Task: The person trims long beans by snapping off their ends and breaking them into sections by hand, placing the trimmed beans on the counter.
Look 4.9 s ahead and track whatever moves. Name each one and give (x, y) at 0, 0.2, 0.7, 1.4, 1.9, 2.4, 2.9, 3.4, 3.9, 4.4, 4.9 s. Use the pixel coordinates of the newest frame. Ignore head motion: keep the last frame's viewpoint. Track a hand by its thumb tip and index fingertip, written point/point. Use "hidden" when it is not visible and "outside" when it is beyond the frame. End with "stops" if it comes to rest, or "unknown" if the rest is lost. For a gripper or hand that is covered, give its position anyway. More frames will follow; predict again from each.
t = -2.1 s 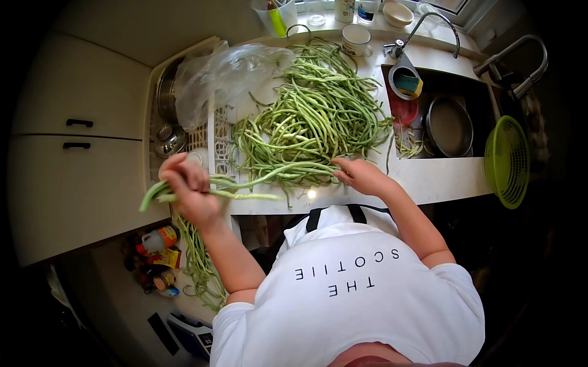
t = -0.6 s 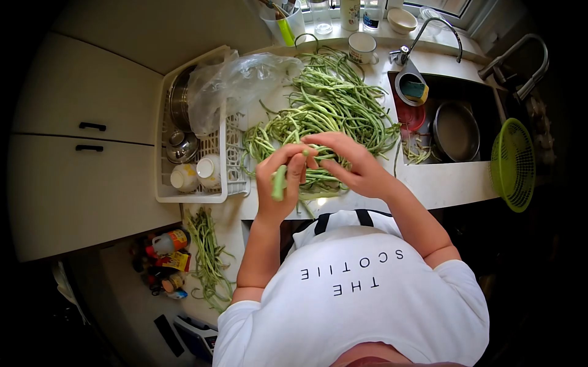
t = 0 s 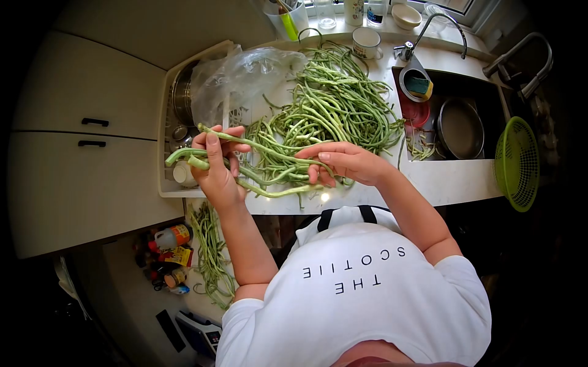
bunch of long green beans: (234, 172) (233, 178) (239, 172) (246, 179) (302, 148) (306, 151) (305, 151) (304, 151) (306, 156) (284, 157) (281, 160)
long green bean: (294, 159) (300, 166) (306, 172) (283, 175) hidden hidden hidden hidden hidden hidden hidden
long green bean: hidden hidden hidden (332, 129) (334, 133) (330, 142) (330, 145) (328, 145) (326, 145) (301, 151) (310, 153)
left hand: (208, 134)/(217, 128) (205, 137)/(211, 135) (214, 131)/(220, 132) (227, 179)/(222, 169) (320, 139)/(319, 130) (327, 144)/(328, 141) (325, 146)/(329, 144) (323, 149)/(324, 150) (327, 154)/(322, 157) (292, 132)/(299, 130) (277, 125)/(282, 121)
right hand: (322, 155)/(299, 159) (327, 154)/(306, 160) (323, 172)/(307, 180) (335, 132)/(336, 139) (350, 118)/(338, 124) (348, 123)/(335, 124) (350, 122)/(336, 125) (351, 129)/(340, 130) (342, 151)/(339, 146) (426, 107)/(416, 100) (327, 167)/(314, 161)

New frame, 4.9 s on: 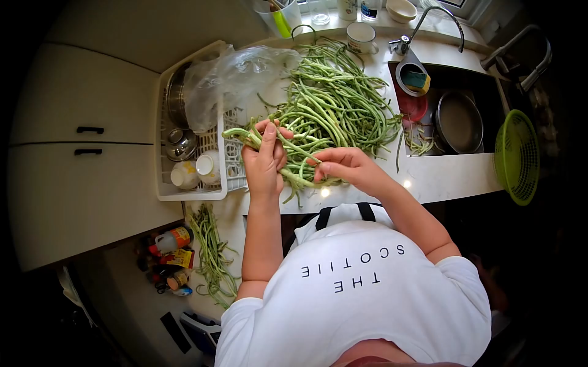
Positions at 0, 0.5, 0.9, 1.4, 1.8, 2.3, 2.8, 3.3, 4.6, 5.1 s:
bunch of long green beans: (276, 162) (273, 166) (271, 166) (258, 165) (267, 159) (271, 166) (271, 173) (187, 251) (208, 265) (209, 251)
long green bean: (305, 154) (308, 140) (304, 140) (276, 150) (280, 149) (279, 157) (277, 161) (221, 238) hidden hidden
left hand: (270, 126)/(275, 122) (253, 126)/(259, 124) (247, 127)/(255, 125) (235, 135)/(240, 128) (266, 127)/(271, 123) (261, 134)/(272, 130) (260, 140)/(272, 137) (163, 218)/(173, 209) (218, 226)/(195, 232) (276, 182)/(268, 179)
right hand: (323, 167)/(310, 161) (344, 150)/(316, 158) (337, 160)/(325, 162) (403, 117)/(400, 116) (415, 115)/(407, 109) (385, 115)/(378, 122) (365, 121)/(355, 133) (370, 124)/(364, 133) (366, 128)/(361, 136) (356, 144)/(348, 129)

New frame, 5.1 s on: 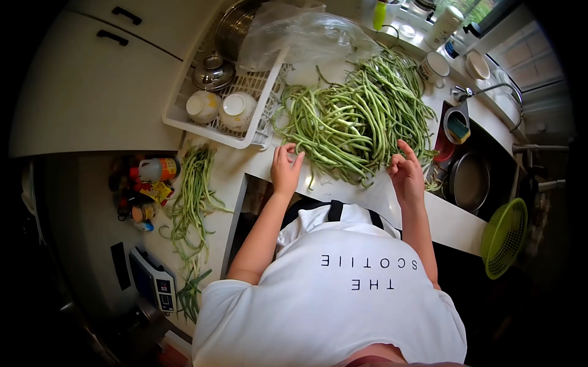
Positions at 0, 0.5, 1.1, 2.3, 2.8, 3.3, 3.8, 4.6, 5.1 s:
long green bean: (317, 160) (344, 159) (391, 173) (367, 153) (341, 149) (348, 177) (353, 165) (331, 141) (360, 125)
left hand: (302, 156)/(295, 149) (315, 138)/(313, 138) (349, 137)/(341, 130) (302, 119)/(302, 116) (305, 134)/(305, 124) (367, 156)/(374, 149) (364, 158)/(362, 153) (311, 94)/(323, 92) (315, 98)/(313, 93)
right hand: (401, 160)/(397, 142) (411, 173)/(403, 163) (410, 179)/(397, 174) (441, 154)/(428, 139) (362, 151)/(352, 159) (343, 168)/(338, 177) (377, 162)/(377, 154) (425, 143)/(424, 118) (383, 145)/(367, 148)

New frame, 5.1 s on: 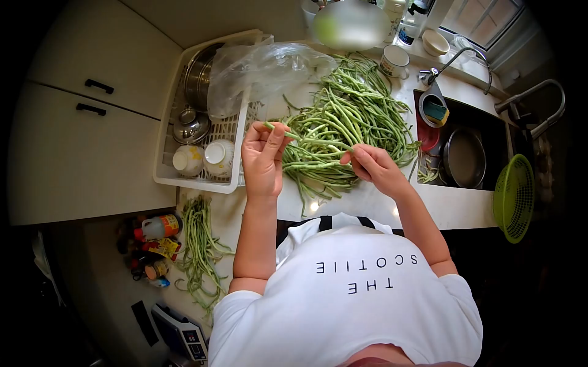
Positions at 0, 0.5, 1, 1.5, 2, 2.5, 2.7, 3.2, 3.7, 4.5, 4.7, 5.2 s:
long green bean: (326, 142) (338, 158) (361, 141) (343, 161) (336, 172) (329, 159) (335, 155) (314, 155) (294, 157) (291, 166) (292, 164) (249, 165)
left hand: (275, 130)/(272, 126) (320, 143)/(319, 139) (336, 146)/(345, 140) (344, 161)/(343, 156) (342, 155)/(348, 154) (325, 132)/(338, 130) (292, 125)/(301, 116) (209, 131)/(214, 125) (192, 142)/(198, 131) (197, 146)/(206, 138) (199, 145)/(208, 137) (193, 146)/(199, 134)
right hand: (355, 154)/(342, 161) (345, 161)/(335, 150) (355, 155)/(346, 150) (359, 162)/(353, 154) (398, 139)/(392, 147) (376, 157)/(376, 133) (343, 168)/(335, 159) (370, 169)/(354, 161) (368, 173)/(359, 173) (371, 185)/(368, 183) (375, 178)/(373, 175) (433, 147)/(438, 139)

